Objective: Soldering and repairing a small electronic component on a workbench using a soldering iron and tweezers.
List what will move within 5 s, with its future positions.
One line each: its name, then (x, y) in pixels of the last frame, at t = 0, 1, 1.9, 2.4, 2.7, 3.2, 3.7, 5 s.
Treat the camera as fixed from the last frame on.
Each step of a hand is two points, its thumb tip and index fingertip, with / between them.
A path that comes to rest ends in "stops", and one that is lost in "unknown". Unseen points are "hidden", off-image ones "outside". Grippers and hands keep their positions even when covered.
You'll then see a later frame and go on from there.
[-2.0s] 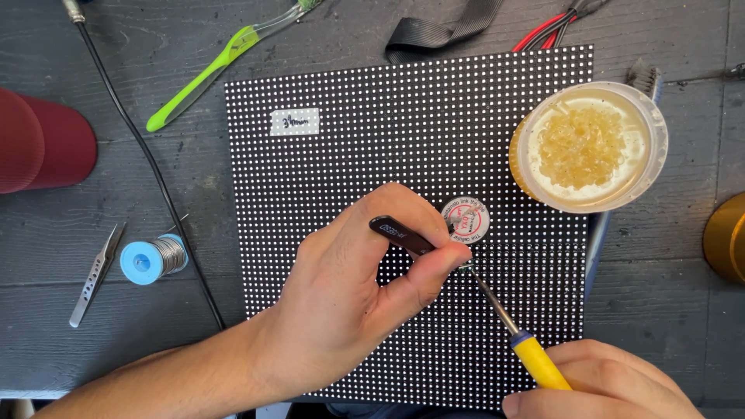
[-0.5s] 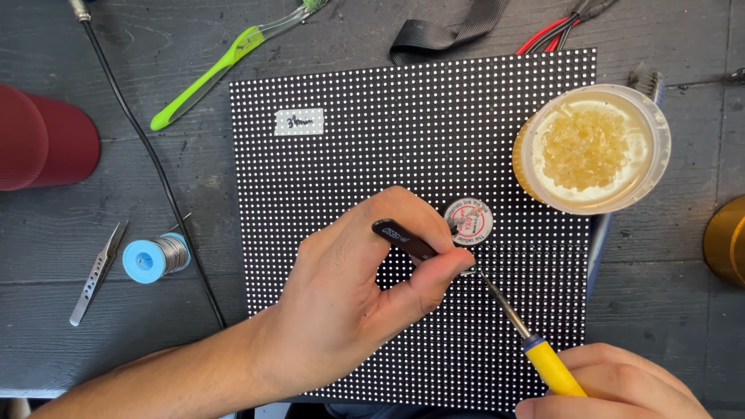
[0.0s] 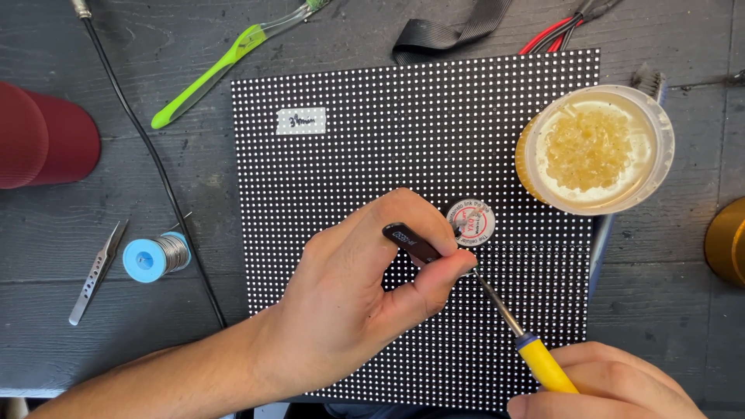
black tweezers: (424, 249) (425, 252) (425, 252) (425, 251) (422, 249) (419, 244) (417, 243) (408, 242)
left hand: (461, 265)/(451, 250) (458, 264)/(446, 250) (458, 265)/(449, 250) (457, 264)/(446, 254) (458, 263)/(446, 247) (452, 258)/(445, 245) (455, 259)/(447, 245) (447, 260)/(434, 250)

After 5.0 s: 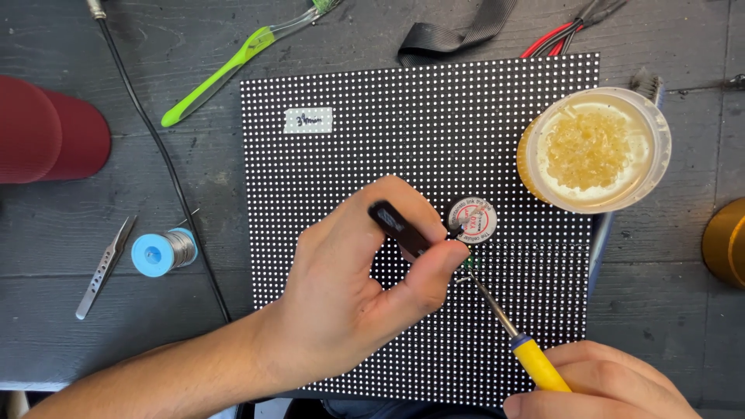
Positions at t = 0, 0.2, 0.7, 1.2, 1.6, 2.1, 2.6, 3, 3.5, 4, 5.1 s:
yellow-handled soldering iron: (531, 355) (540, 362) (580, 311) (593, 227) outside outside (675, 413) outside outside outside (543, 357)
black tweezers: (411, 237) (361, 188) (351, 179) (340, 170) stops
blue spool of solder wire: (163, 251) (163, 251) (163, 251) (163, 251) (168, 257) (372, 234) outside outside (486, 410) (421, 316) (420, 286)
left hand: (451, 248)/(438, 239) (399, 256)/(409, 214) (304, 343)/(237, 325) outside (105, 392)/(88, 337) (418, 381)/(444, 372) outside outside unknown
right hand: outside/(509, 396) outside/(515, 410) (567, 332)/(527, 312) (623, 283)/(581, 260) outside outside outside outside outside outside outside/(520, 406)

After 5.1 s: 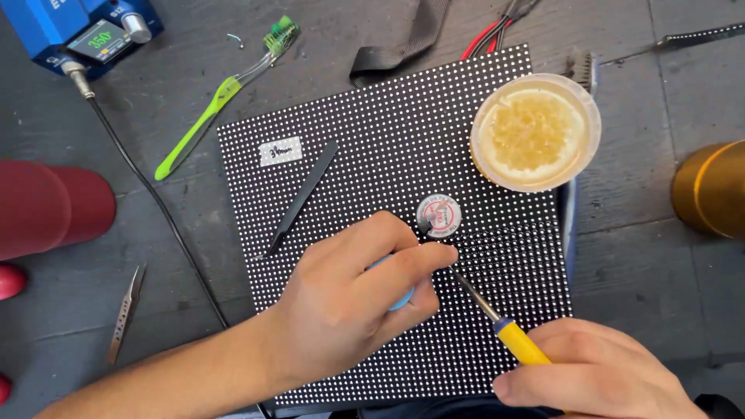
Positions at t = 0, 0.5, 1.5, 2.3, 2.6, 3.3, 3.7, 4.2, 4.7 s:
left hand: (433, 275)/(446, 255) (431, 267)/(439, 251) (428, 266)/(441, 245) (429, 265)/(441, 248) (429, 262)/(441, 250) stops
right hand: (536, 410)/(503, 389) (519, 398)/(495, 382) (520, 408)/(496, 372) (511, 400)/(488, 369) (511, 398)/(489, 369) (515, 400)/(490, 367) (514, 398)/(491, 364) (513, 396)/(488, 367) (510, 395)/(486, 368)

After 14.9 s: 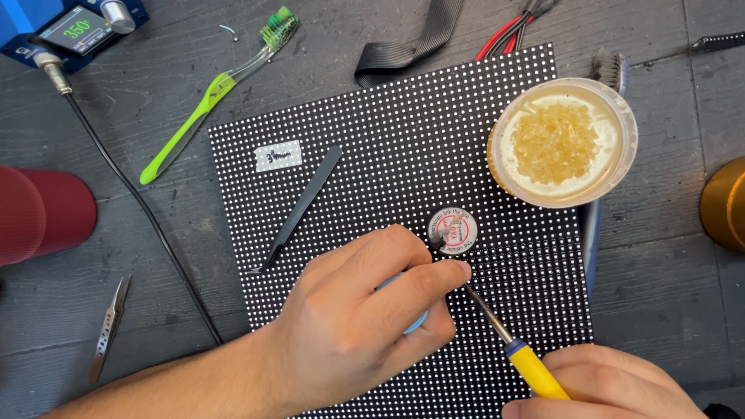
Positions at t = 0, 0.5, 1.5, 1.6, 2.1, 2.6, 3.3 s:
yellow-handled soldering iron: (526, 360) (527, 360) (527, 360) (527, 360) (528, 364) (529, 366) outside
left hand: (442, 285)/(457, 275) (442, 284)/(457, 276) (442, 286)/(457, 274) (442, 285)/(457, 275) (442, 286)/(456, 273) (441, 284)/(456, 274) (464, 291)/(498, 292)
right hand: outside/(508, 399) outside/(509, 399) outside/(509, 399) outside/(510, 400) outside/(511, 404) outside/(512, 409) outside

